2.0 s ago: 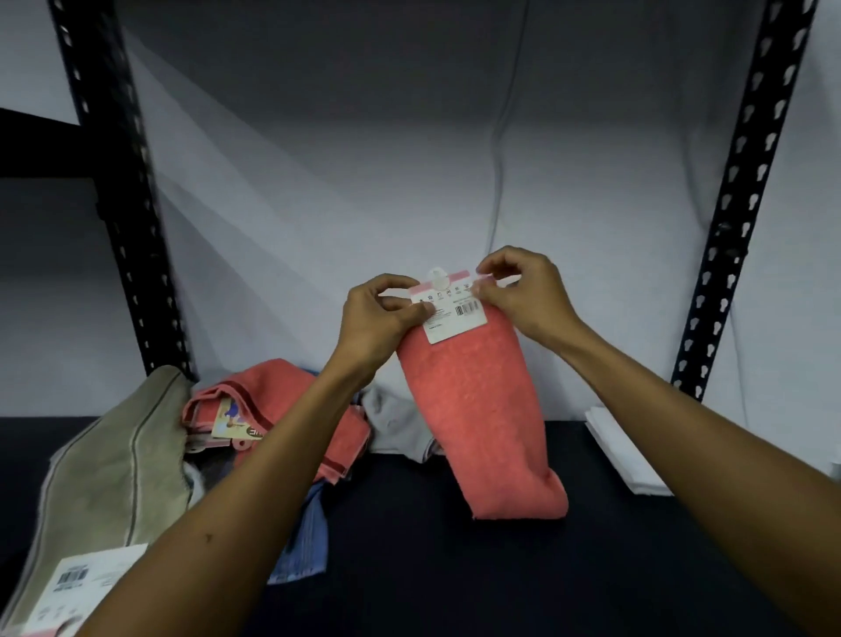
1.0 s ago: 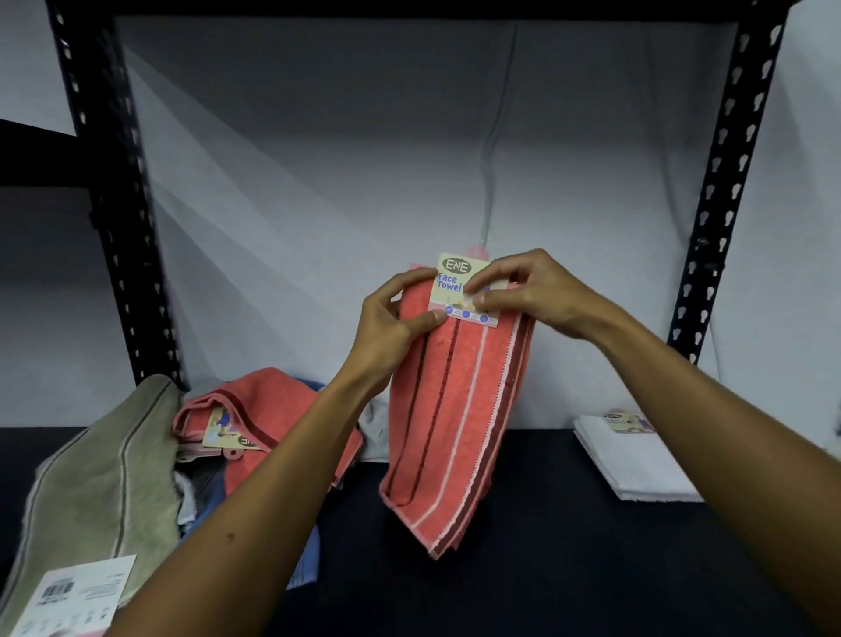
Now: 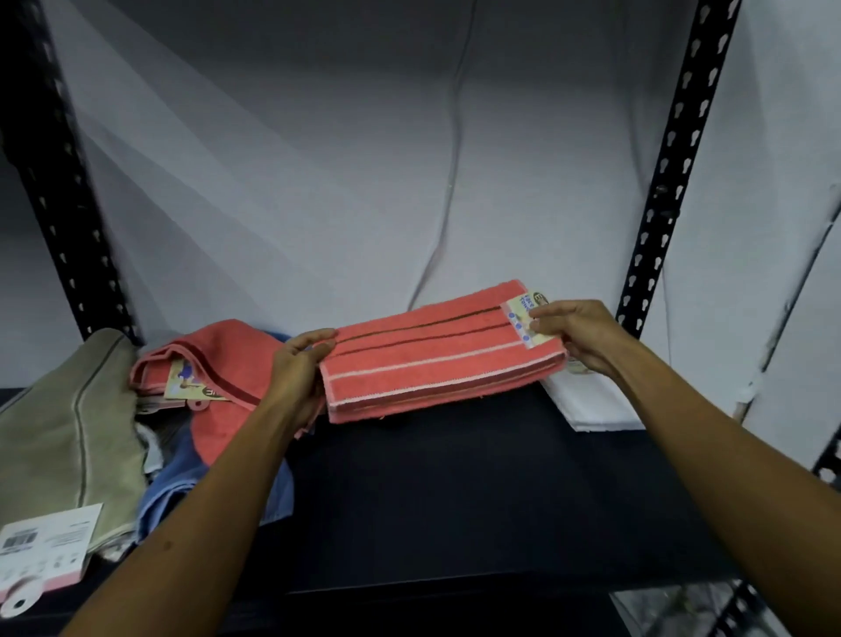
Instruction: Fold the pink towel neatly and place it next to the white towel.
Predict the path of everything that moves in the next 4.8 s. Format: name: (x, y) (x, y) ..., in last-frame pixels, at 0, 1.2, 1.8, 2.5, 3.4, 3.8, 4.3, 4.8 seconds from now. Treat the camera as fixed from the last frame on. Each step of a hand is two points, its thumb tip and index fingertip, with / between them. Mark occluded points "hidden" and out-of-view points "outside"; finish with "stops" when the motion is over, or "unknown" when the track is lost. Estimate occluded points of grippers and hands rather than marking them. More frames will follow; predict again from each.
pink striped face towel: (440, 355) (437, 454) (435, 447) (434, 442) (434, 447) stops
left hand: (334, 346)/(336, 336) (396, 428)/(387, 409) (424, 495)/(406, 469) (397, 496)/(388, 488) (383, 519)/(376, 514) (352, 525)/(348, 525) (376, 533)/(364, 529) (406, 521)/(399, 521)
right hand: (533, 332)/(529, 319) (468, 412)/(461, 400) (468, 435)/(452, 427) (450, 476)/(439, 473) (431, 502)/(432, 503) (435, 503)/(419, 505) (438, 507)/(405, 501) (462, 496)/(451, 488)

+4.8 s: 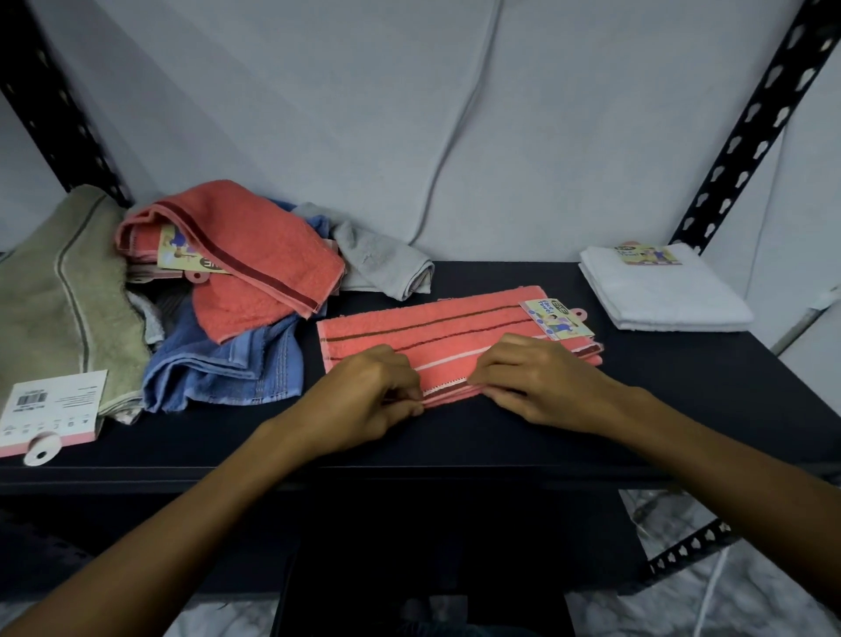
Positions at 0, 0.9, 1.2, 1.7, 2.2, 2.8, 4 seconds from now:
pink striped face towel: (453, 341) (458, 337) (461, 338) (475, 333) (459, 339) (447, 353) (456, 348)
left hand: (419, 408)/(412, 408) (458, 393)/(460, 392) (444, 401)/(460, 396) (508, 383)/(496, 376) (529, 384)/(527, 380) (565, 368)/(564, 366) (580, 330)/(581, 316)
right hand: (483, 388)/(470, 379) (519, 380)/(506, 370) (528, 383)/(515, 382) (564, 380)/(541, 360) (598, 375)/(586, 365) (598, 376)/(582, 363) (599, 361)/(600, 370)

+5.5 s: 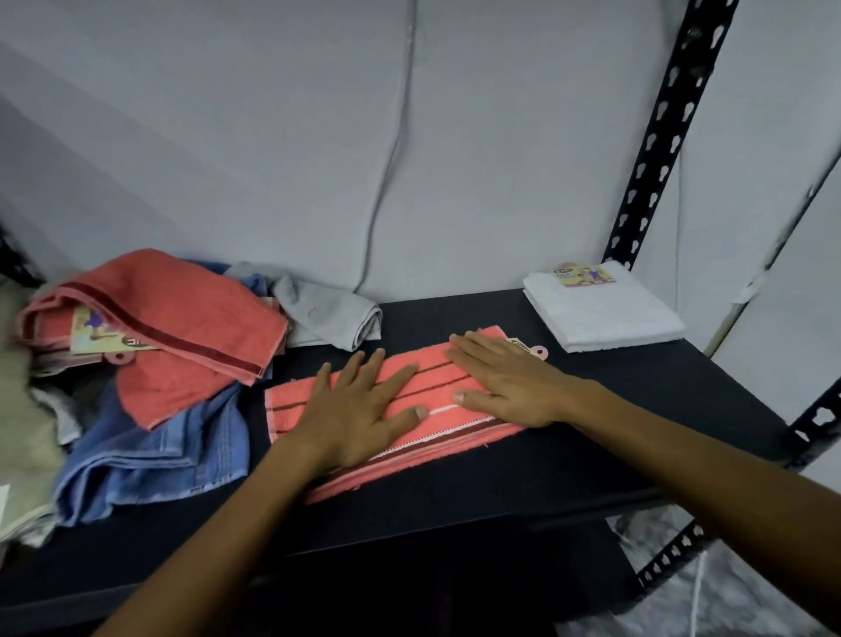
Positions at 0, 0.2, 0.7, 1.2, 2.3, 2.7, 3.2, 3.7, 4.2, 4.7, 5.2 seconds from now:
pink striped face towel: (414, 401) (403, 401) (440, 421) (445, 422) (438, 433) (441, 440) (460, 458) (476, 497) (478, 543) (470, 562) (475, 552)
left hand: (423, 410)/(415, 360) (392, 397)/(387, 365) (399, 434)/(393, 416) (395, 497)/(398, 483) (355, 543)/(367, 528) (382, 565)/(381, 547) (416, 544)/(410, 575) (438, 608)/(437, 534) (421, 581)/(436, 560) (404, 567)/(414, 539) (406, 547)/(405, 513)
right hand: (458, 396)/(448, 345) (449, 368)/(448, 321) (463, 424)/(471, 399) (486, 504)/(467, 480) (490, 541)/(477, 536) (497, 544)/(495, 525) (530, 550)/(522, 529) (563, 580)/(546, 527) (554, 569)/(542, 548) (545, 558)/(531, 528) (563, 511)/(552, 491)

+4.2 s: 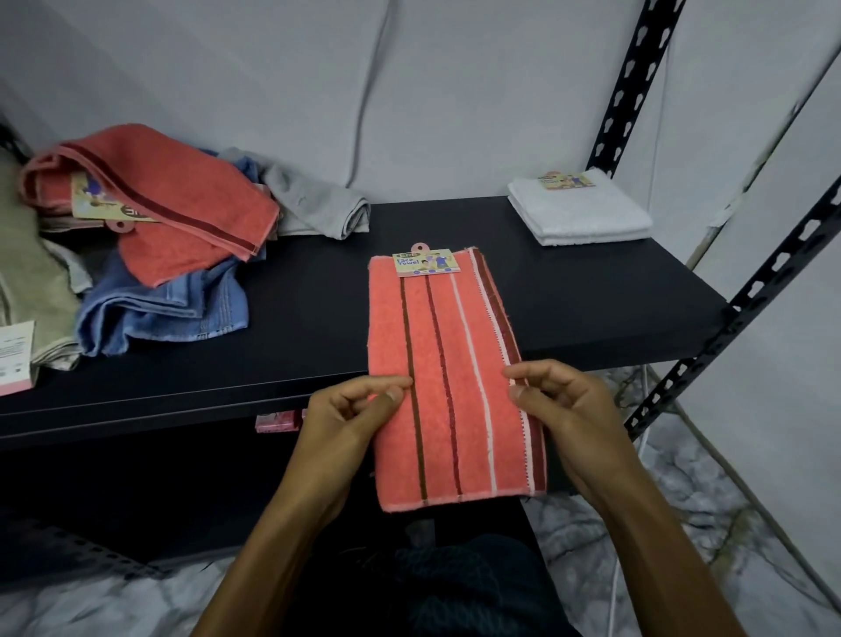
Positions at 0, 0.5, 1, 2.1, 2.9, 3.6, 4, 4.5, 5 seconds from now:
pink striped face towel: (447, 368) (439, 381) (442, 362) (439, 248) (414, 250) (451, 259) (448, 256) (451, 263) (451, 263)
left hand: (398, 394)/(411, 379) (385, 383)/(394, 364) (385, 353)/(385, 327) (360, 195)/(349, 170) (355, 158)/(363, 154) (465, 316)/(477, 301) (389, 288)/(408, 250) (394, 283)/(393, 276) (343, 256)/(375, 235)
right hand: (510, 391)/(500, 369) (502, 381)/(492, 357) (519, 336)/(510, 317) (507, 186)/(505, 151) (465, 191)/(456, 164) (538, 278)/(510, 265) (458, 296)/(458, 275) (487, 319)/(478, 303) (538, 287)/(515, 279)

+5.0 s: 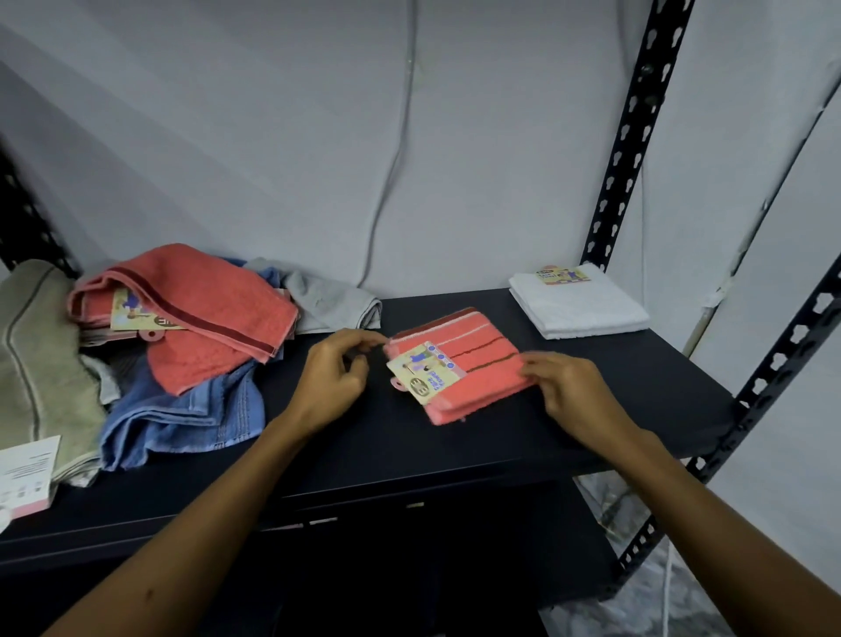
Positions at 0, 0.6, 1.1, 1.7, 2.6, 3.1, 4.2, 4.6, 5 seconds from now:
left hand: (358, 360)/(388, 340) (410, 360)/(407, 350) (403, 355)/(394, 327) (451, 358)/(447, 343) (419, 336)/(428, 333) (419, 351)/(427, 337) (399, 360)/(404, 357) (396, 359)/(405, 356) (419, 381)/(400, 395)
right hand: (546, 384)/(522, 376) (489, 387)/(482, 365) (444, 423)/(442, 360) (514, 379)/(466, 346) (495, 366)/(486, 365) (486, 370)/(482, 358) (486, 396)/(478, 390) (488, 399)/(477, 397) (520, 372)/(511, 373)

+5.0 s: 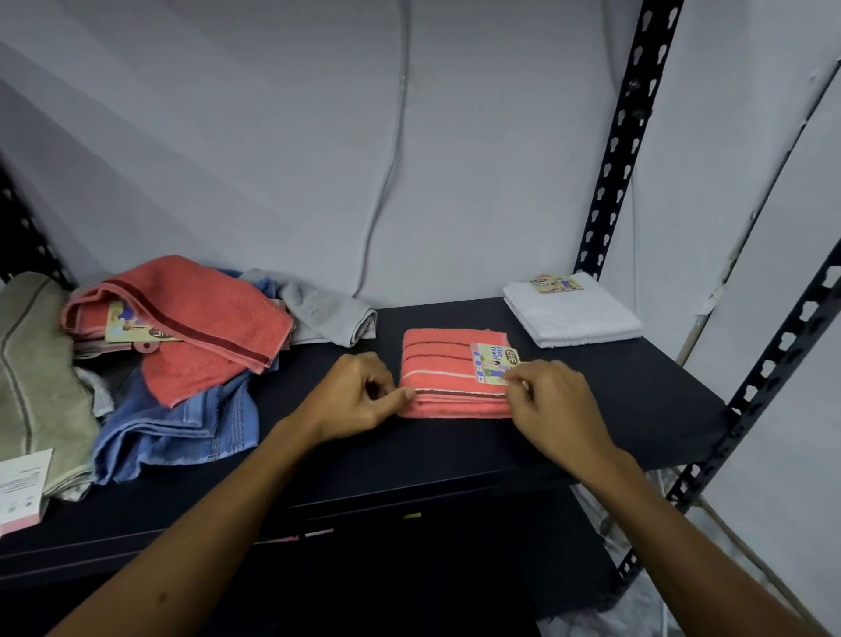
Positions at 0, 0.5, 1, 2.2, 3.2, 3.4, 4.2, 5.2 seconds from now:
pink striped face towel: (457, 373) (453, 374) (464, 381) (618, 393) (642, 380) stops
pink towel with dark red border: (183, 322) (183, 322) (183, 322) (183, 322) (183, 322) (183, 322) (187, 324) (364, 310)
left hand: (414, 391)/(394, 405) (444, 370)/(439, 335) (421, 360)/(424, 362) (467, 369)/(459, 354) (422, 376)/(418, 365) (320, 345)/(319, 346) (81, 294)/(87, 294) (337, 260)/(311, 195)
right hand: (514, 381)/(505, 383) (459, 374)/(482, 348) (490, 368)/(490, 331) (604, 397)/(596, 350) (518, 377)/(514, 329) (412, 366)/(405, 322) (214, 301)/(222, 313) (383, 220)/(382, 229)

